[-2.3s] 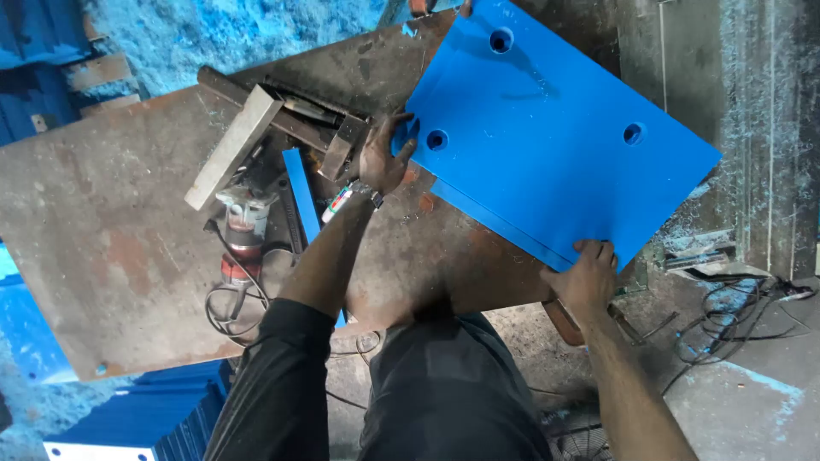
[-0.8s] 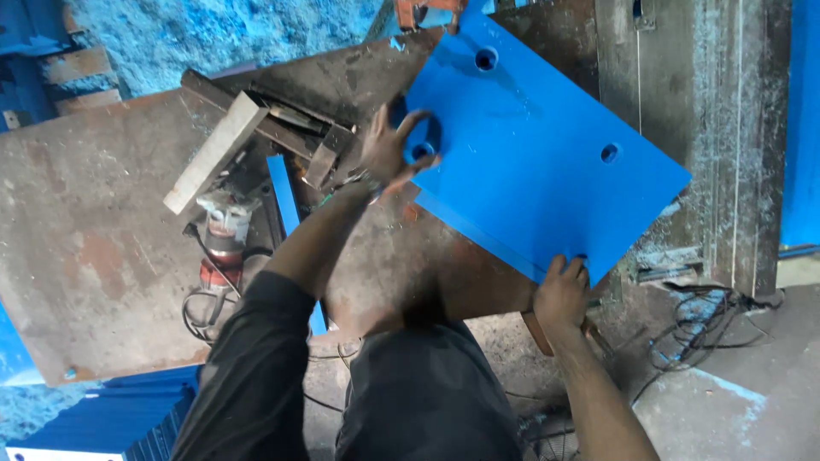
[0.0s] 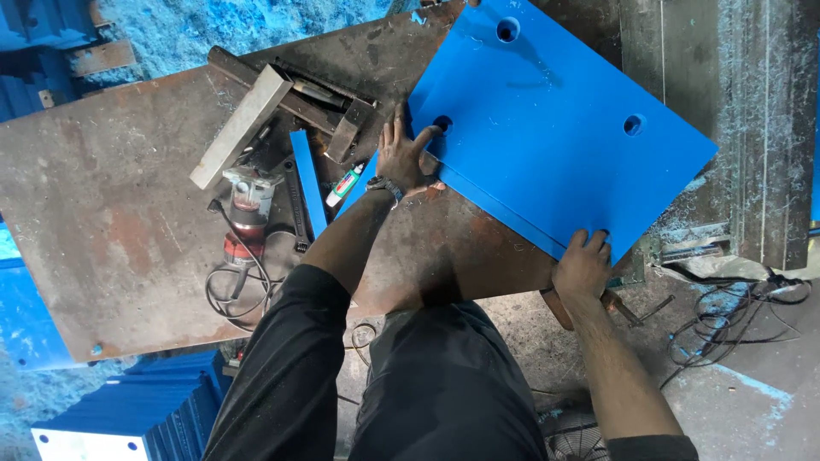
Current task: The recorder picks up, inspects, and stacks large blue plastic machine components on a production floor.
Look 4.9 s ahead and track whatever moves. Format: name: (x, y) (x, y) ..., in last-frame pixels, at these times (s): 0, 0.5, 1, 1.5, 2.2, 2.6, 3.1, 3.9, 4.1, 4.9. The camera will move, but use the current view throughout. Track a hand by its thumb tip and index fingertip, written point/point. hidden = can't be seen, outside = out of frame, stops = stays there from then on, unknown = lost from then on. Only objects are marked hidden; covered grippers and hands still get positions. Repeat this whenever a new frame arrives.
blue plastic plate with four holes: (560, 136) (560, 134) (557, 134) (549, 139) (551, 118) (547, 118) (548, 128) (554, 130) (553, 129) (545, 113)
left hand: (432, 180)/(435, 126) (436, 184)/(434, 126) (436, 182)/(434, 126) (422, 149)/(431, 124) (426, 135)/(445, 109) (422, 135)/(441, 111) (429, 144)/(445, 123) (422, 148)/(435, 122) (417, 146)/(431, 124) (429, 177)/(431, 114)
right hand: (574, 250)/(587, 234) (574, 242)/(585, 232) (571, 236)/(579, 230) (539, 265)/(570, 252) (546, 270)/(569, 254) (544, 263)/(571, 247) (547, 255)/(570, 252) (540, 250)/(571, 246) (550, 259)/(573, 241) (524, 260)/(563, 233)

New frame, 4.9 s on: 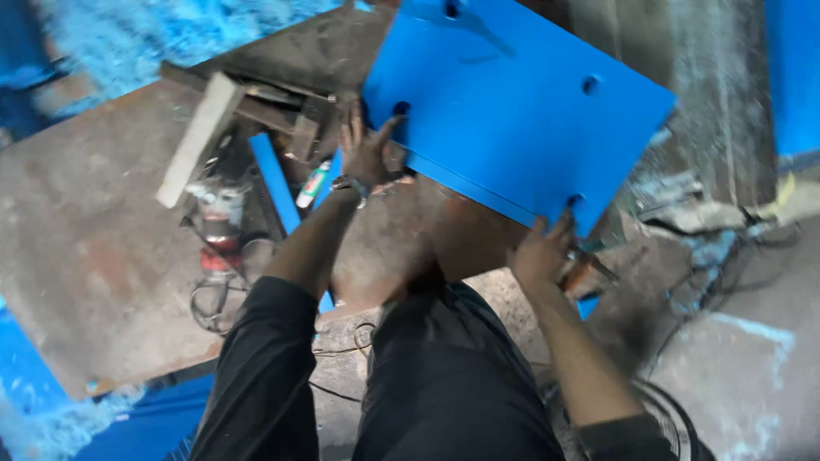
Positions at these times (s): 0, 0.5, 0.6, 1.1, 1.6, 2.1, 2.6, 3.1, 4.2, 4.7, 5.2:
blue plastic plate with four holes: (512, 100) (505, 104) (505, 102) (497, 100) (488, 84) (466, 79) (411, 44) (469, 93) (437, 76) (437, 66) (461, 84)
left hand: (405, 174)/(399, 110) (396, 173)/(389, 110) (392, 172)/(386, 111) (394, 171)/(379, 112) (392, 153)/(382, 94) (378, 129)/(370, 90) (371, 141)/(363, 97) (362, 112)/(350, 94) (356, 141)/(341, 86) (358, 131)/(345, 70) (602, 158)/(632, 131)
right hand: (507, 248)/(543, 218) (525, 228)/(546, 208) (526, 227)/(545, 207) (528, 211)/(536, 202) (508, 238)/(531, 218) (498, 239)/(513, 224) unknown

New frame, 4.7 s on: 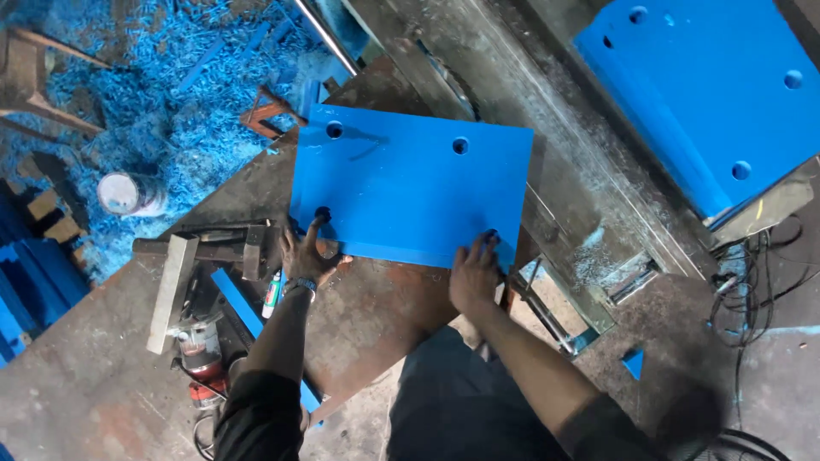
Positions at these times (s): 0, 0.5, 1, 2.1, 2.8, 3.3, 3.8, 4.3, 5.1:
blue plastic plate with four holes: (410, 188) (400, 201) (362, 224) (362, 224) (362, 224) (362, 224) (362, 224) (362, 224) (295, 182)
rusty metal sliding table: (215, 339) (215, 339) (215, 339) (215, 339) (215, 339) (215, 339) (215, 339) (215, 339) (141, 324)
left hand: (347, 259)/(324, 216) (550, 223)/(563, 192) (771, 186)/(780, 157) (787, 193)/(777, 163) (777, 192)/(764, 164) outside outside/(506, 438) (264, 391)/(257, 373) (269, 258)/(241, 211)
right hand: (460, 268)/(467, 254) (649, 335)/(654, 324) (746, 206)/(743, 211) (672, 126)/(656, 141) (779, 154)/(768, 161) unknown

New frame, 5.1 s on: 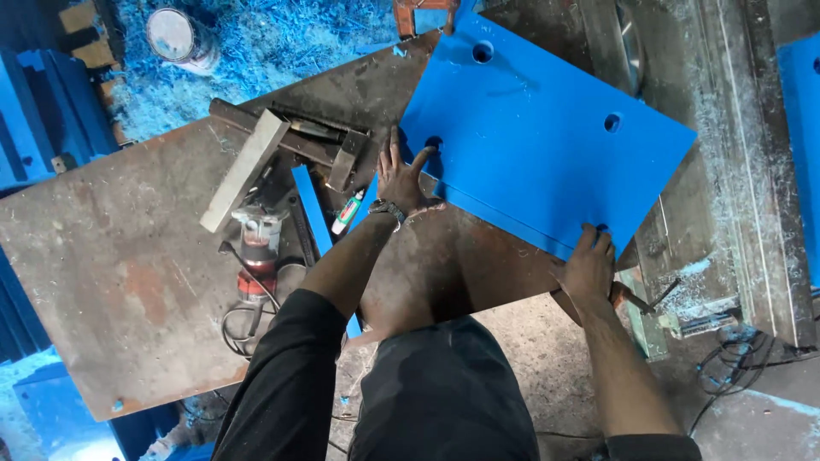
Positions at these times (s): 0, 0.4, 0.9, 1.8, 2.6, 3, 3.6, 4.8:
blue plastic plate with four holes: (541, 141) (541, 137) (543, 144) (537, 142) (534, 141) (532, 140) (527, 136) (514, 126)
right hand: (545, 256)/(584, 223) (541, 259)/(581, 221) (544, 256)/(582, 221) (541, 254)/(570, 210) (539, 247)/(568, 206) (541, 244)/(571, 204) (540, 241)/(571, 200) (537, 231)/(567, 191)

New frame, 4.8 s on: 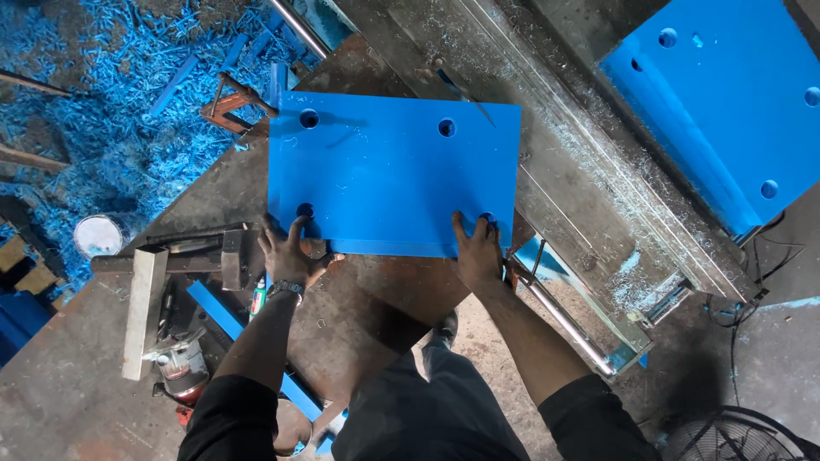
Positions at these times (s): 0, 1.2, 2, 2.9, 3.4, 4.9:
blue plastic plate with four holes: (395, 175) (379, 153) (362, 97) stops
rusty metal sliding table: (195, 352) (192, 337) outside stops
left hand: (333, 257)/(304, 220) (318, 241)/(288, 198) (306, 201)/(267, 168) (746, 419)/(753, 399) outside outside
right hand: (453, 256)/(457, 213) (448, 226)/(443, 188) (402, 269)/(405, 239) (703, 453)/(698, 448) (808, 373)/(795, 368) outside/(808, 143)

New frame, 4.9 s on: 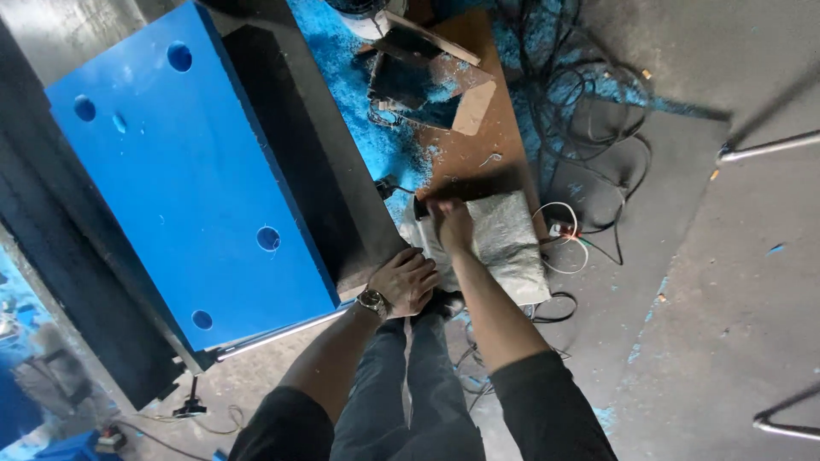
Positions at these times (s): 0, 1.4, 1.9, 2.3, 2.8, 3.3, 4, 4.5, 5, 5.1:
small blue plastic chip: (119, 123) (119, 123) (119, 123) (119, 123) (119, 123) (119, 123) (119, 123) (41, 74) outside outside
left hand: (434, 286)/(431, 278) (263, 330)/(243, 315) (222, 264)/(191, 221) (217, 256)/(171, 208) (197, 251)/(149, 198) (176, 247)/(126, 195) (163, 213)/(109, 180) (65, 169)/(17, 158) outside outside
right hand: (439, 203)/(434, 211) (344, 238)/(351, 241) (264, 209)/(291, 219) (244, 205)/(270, 213) (200, 187)/(224, 179) (133, 143)/(160, 146) (122, 143)/(153, 136) (77, 135)/(71, 116) (77, 109)/(48, 74) (70, 109)/(45, 75)

